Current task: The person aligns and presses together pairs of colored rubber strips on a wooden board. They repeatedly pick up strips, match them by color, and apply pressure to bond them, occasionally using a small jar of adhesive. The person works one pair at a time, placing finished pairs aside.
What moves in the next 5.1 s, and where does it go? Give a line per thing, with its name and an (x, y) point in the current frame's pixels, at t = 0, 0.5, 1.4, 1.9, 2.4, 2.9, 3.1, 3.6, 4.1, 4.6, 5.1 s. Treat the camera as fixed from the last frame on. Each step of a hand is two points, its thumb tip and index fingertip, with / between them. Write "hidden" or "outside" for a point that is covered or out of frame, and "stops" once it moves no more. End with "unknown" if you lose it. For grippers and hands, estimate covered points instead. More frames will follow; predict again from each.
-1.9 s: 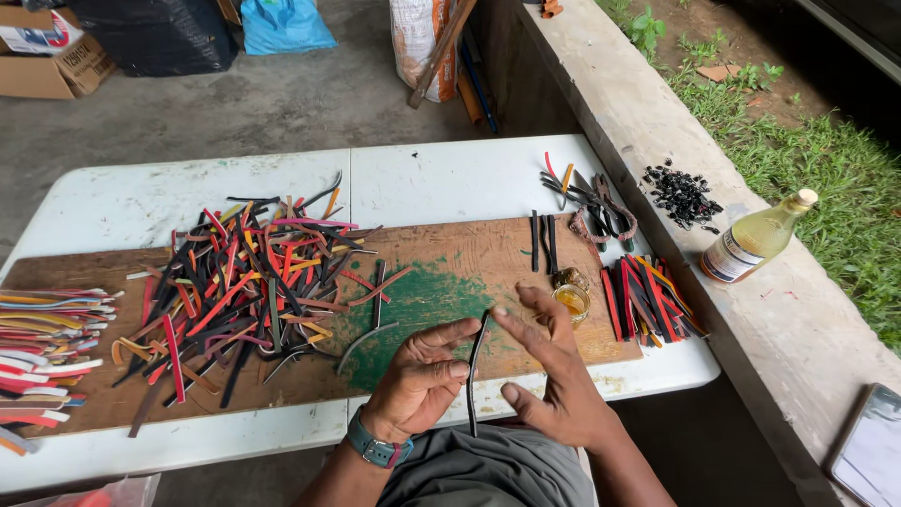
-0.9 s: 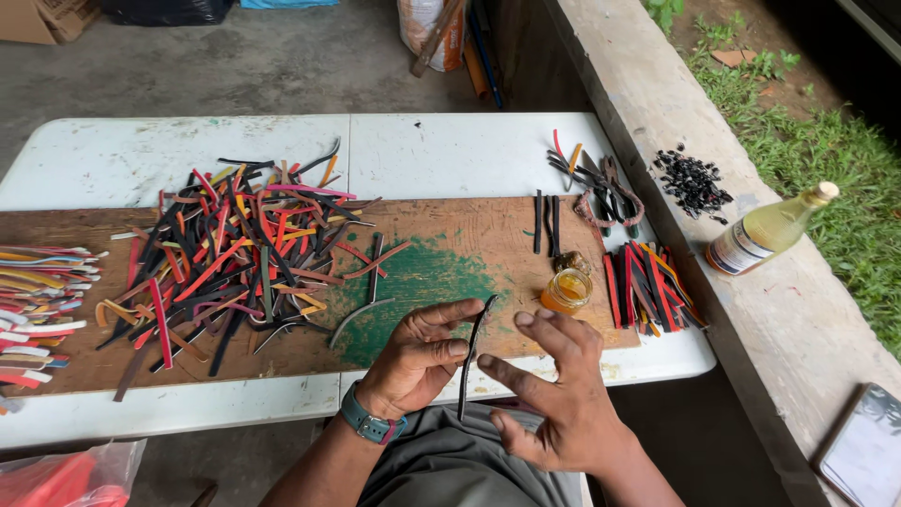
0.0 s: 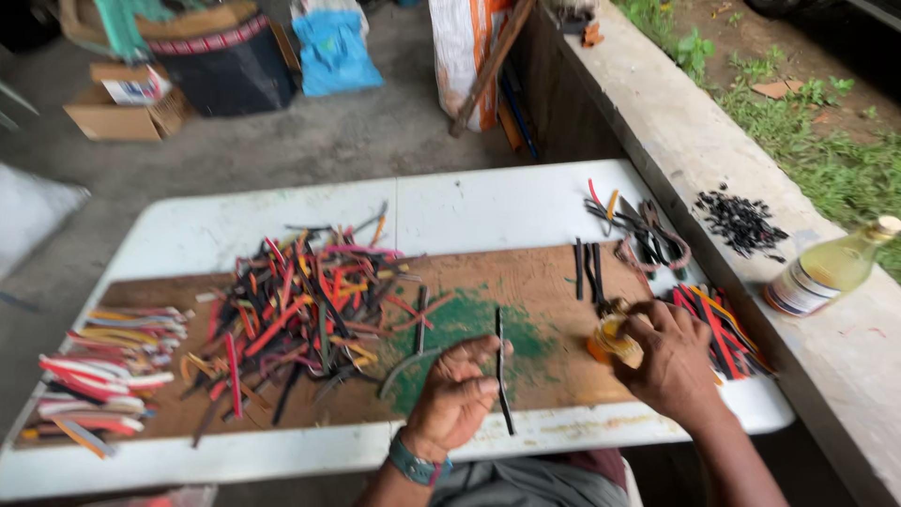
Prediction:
black rubber strip: (501, 370) (508, 373) (502, 386) (491, 383) (517, 337) (571, 270) (573, 259) stops
left hand: (493, 388)/(493, 344) (505, 384)/(506, 332) (504, 416)/(511, 329) (495, 414)/(501, 329) (504, 327)/(510, 307) (559, 268)/(553, 242) (559, 259)/(555, 236) (535, 262)/(535, 243) (431, 296)/(429, 300) (386, 266)/(392, 263) (367, 245)/(371, 231)
right hand: (611, 361)/(615, 334) (546, 456)/(518, 363) (534, 444)/(525, 379) (536, 471)/(516, 409) (634, 457)/(623, 404) (675, 428)/(680, 382) (681, 421)/(689, 378) (652, 390)/(666, 359) (628, 356)/(628, 336) (624, 362)/(626, 342) (624, 345)/(621, 325)

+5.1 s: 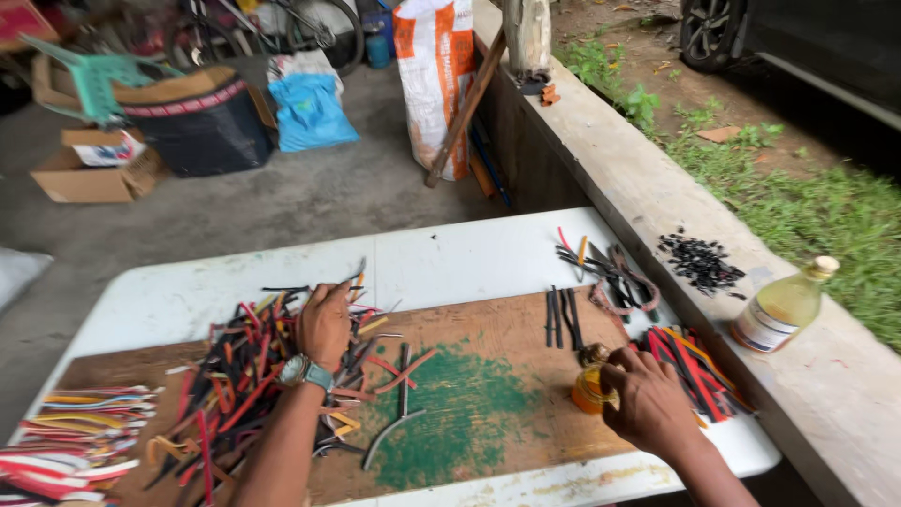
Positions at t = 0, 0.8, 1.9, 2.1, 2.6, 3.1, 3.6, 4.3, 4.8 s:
black rubber strip: hidden (484, 466) (473, 467) (482, 469) (487, 455) (492, 464) (487, 467) (477, 455) (475, 449)
left hand: (343, 295)/(348, 281) (479, 449)/(487, 397) (471, 454)/(479, 405) (474, 462)/(480, 411) (477, 463)/(483, 410) (482, 470)/(498, 410) (478, 472)/(492, 412) (470, 464)/(477, 410) (464, 469)/(474, 405)
right hand: (607, 403)/(604, 380) (548, 491)/(517, 398) (594, 424)/(593, 377) (601, 406)/(606, 371) (607, 418)/(606, 378) outside/(536, 430) (535, 506)/(522, 420) (602, 399)/(602, 375) (552, 496)/(536, 417)

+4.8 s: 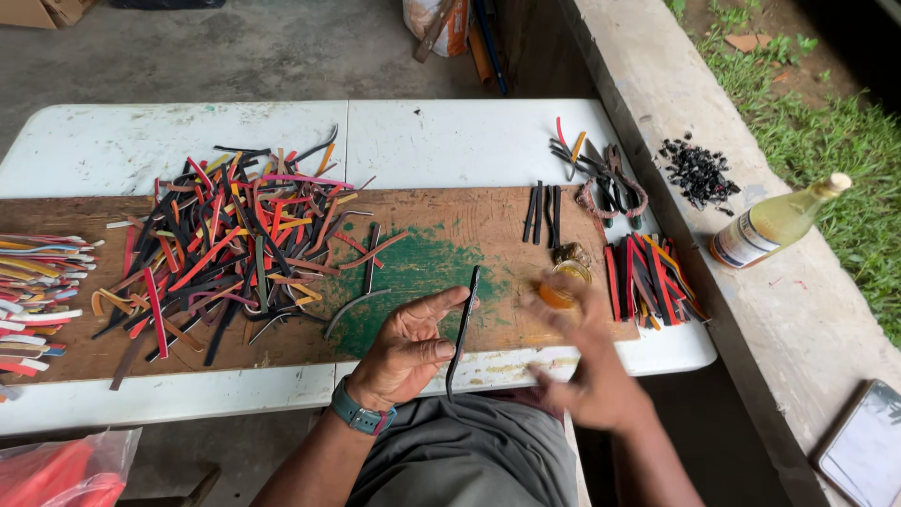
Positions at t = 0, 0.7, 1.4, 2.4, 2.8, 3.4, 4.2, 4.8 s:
black rubber strip: (460, 334) (461, 344) (462, 333) (464, 293) (460, 292) (465, 307) (462, 299) (515, 243)
left hand: (448, 351)/(461, 295) (451, 354)/(467, 298) (449, 358)/(461, 307) (459, 340)/(454, 268) (458, 338)/(450, 261) (453, 355)/(459, 269) (456, 341)/(456, 270) (508, 242)/(507, 224)
right hand: (531, 376)/(523, 305) (492, 403)/(471, 346) (474, 407)/(463, 349) (549, 366)/(534, 297) (482, 416)/(472, 334) (501, 432)/(474, 379) (512, 453)/(500, 399) (583, 408)/(585, 359)

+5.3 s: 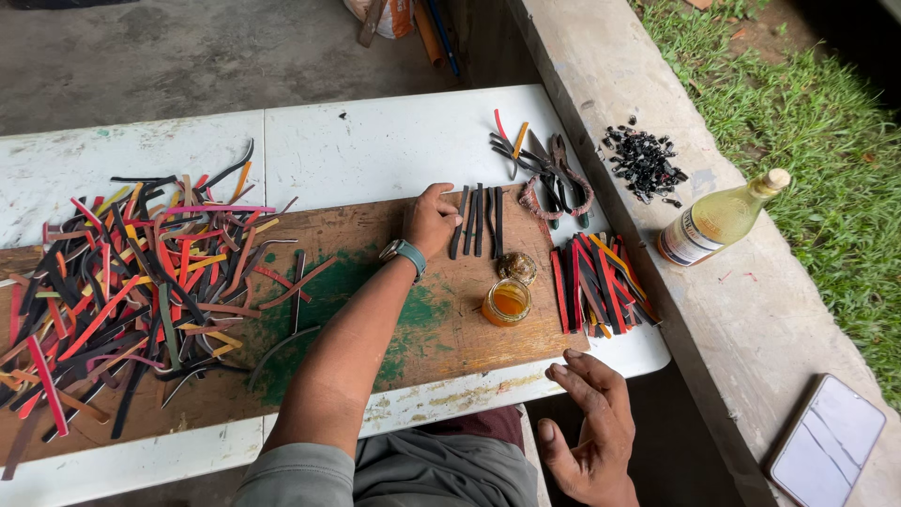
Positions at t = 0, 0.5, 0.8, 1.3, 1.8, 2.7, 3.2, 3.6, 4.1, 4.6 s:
black rubber strip: hidden hidden hidden hidden hidden (379, 372) (381, 388) (381, 385) (372, 368) (380, 347)
left hand: (458, 217)/(451, 186) (425, 237)/(428, 235) (337, 273)/(329, 256) (251, 236)/(224, 231) (241, 231)/(235, 233) (369, 371)/(384, 320) (370, 383)/(386, 334) (371, 380)/(389, 334) (362, 368)/(369, 334) (368, 369)/(374, 316)
right hand: (543, 417)/(557, 372) (549, 381)/(568, 345) (533, 357)/(545, 315) (516, 330)/(521, 292) (499, 327)/(506, 291) (426, 433)/(420, 340) (413, 434)/(397, 359) (407, 445)/(391, 381) (483, 353)/(486, 318) (494, 321)/(506, 294)

